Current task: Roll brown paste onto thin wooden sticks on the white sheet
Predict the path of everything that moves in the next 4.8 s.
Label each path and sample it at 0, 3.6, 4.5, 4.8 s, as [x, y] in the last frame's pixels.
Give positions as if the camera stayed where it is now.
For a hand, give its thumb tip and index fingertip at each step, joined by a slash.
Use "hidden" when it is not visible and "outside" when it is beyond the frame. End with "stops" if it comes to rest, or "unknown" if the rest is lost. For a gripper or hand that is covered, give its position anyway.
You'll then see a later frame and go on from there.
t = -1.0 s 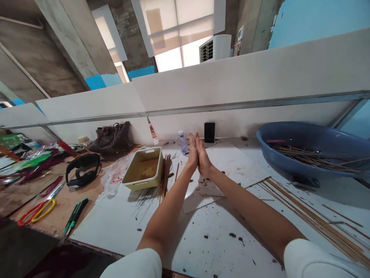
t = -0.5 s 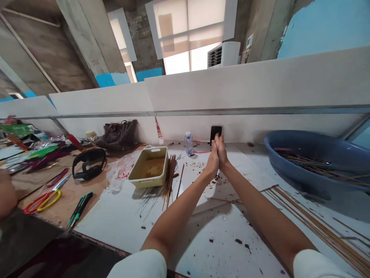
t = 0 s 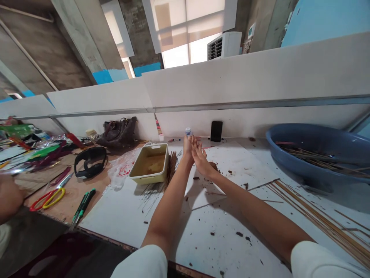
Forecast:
large lump of brown paste: [213, 166] [210, 150] [210, 152] [208, 152]
left hand: [185, 134]/[194, 132] [209, 145]/[211, 150] [214, 146]/[211, 150] [213, 145]/[209, 150]
right hand: [191, 148]/[188, 141] [205, 158]/[206, 155] [206, 153]/[212, 151] [205, 152]/[210, 150]

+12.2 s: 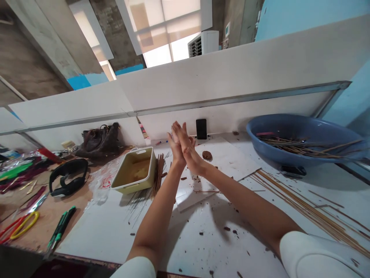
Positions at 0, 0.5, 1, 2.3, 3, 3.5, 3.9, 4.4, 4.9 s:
small piece of brown paste: hidden hidden [198, 153] [184, 153] hidden hidden [190, 151] [193, 161] [195, 172]
thin wooden stick: [210, 192] [210, 192] [210, 192] [210, 192] [210, 192] [210, 192] [210, 192] [224, 197] [223, 180]
left hand: [167, 131]/[173, 122] [168, 131]/[170, 120] [182, 137]/[184, 125] unknown
right hand: [179, 146]/[177, 120] [188, 139]/[183, 121] [216, 120]/[194, 108] [187, 138]/[177, 125] unknown

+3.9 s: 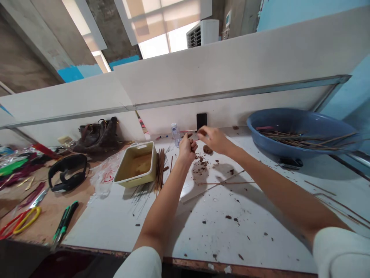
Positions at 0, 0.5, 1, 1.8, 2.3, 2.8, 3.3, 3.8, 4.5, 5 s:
small piece of brown paste: [193, 145] [195, 155] [197, 165] [197, 169] [203, 171] [206, 175] [206, 174] [212, 179] [217, 179] [217, 180]
thin wooden stick: [221, 183] [227, 187] [226, 171] [229, 172] [229, 173] [227, 176] [227, 177] [228, 182] [229, 184] hidden
left hand: [190, 132]/[191, 134] [212, 143]/[210, 153] [205, 167]/[201, 163] [207, 172]/[203, 170] [208, 176]/[205, 172] [208, 179]/[207, 177] [209, 177]/[211, 174] [215, 181]/[215, 177] [217, 182]/[217, 180] [217, 182]/[215, 183]
right hand: [198, 135]/[198, 136] [231, 181]/[231, 182] [237, 168]/[234, 170] [240, 166]/[236, 167] [241, 167]/[236, 169] [238, 172]/[232, 173] [233, 174]/[228, 175] [228, 180]/[224, 179] [223, 184]/[220, 179] [224, 187]/[215, 181]

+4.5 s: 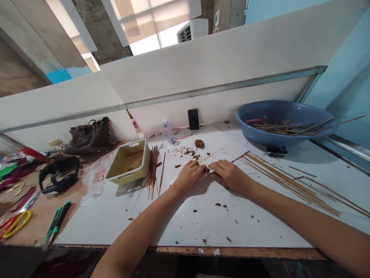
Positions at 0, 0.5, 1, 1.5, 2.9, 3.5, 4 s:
left hand: [207, 173]/[207, 171] [207, 173]/[205, 174] [208, 175]/[206, 174] [208, 173]/[208, 170] [207, 173]/[209, 169] [206, 170]/[207, 169] [208, 172]/[209, 164]

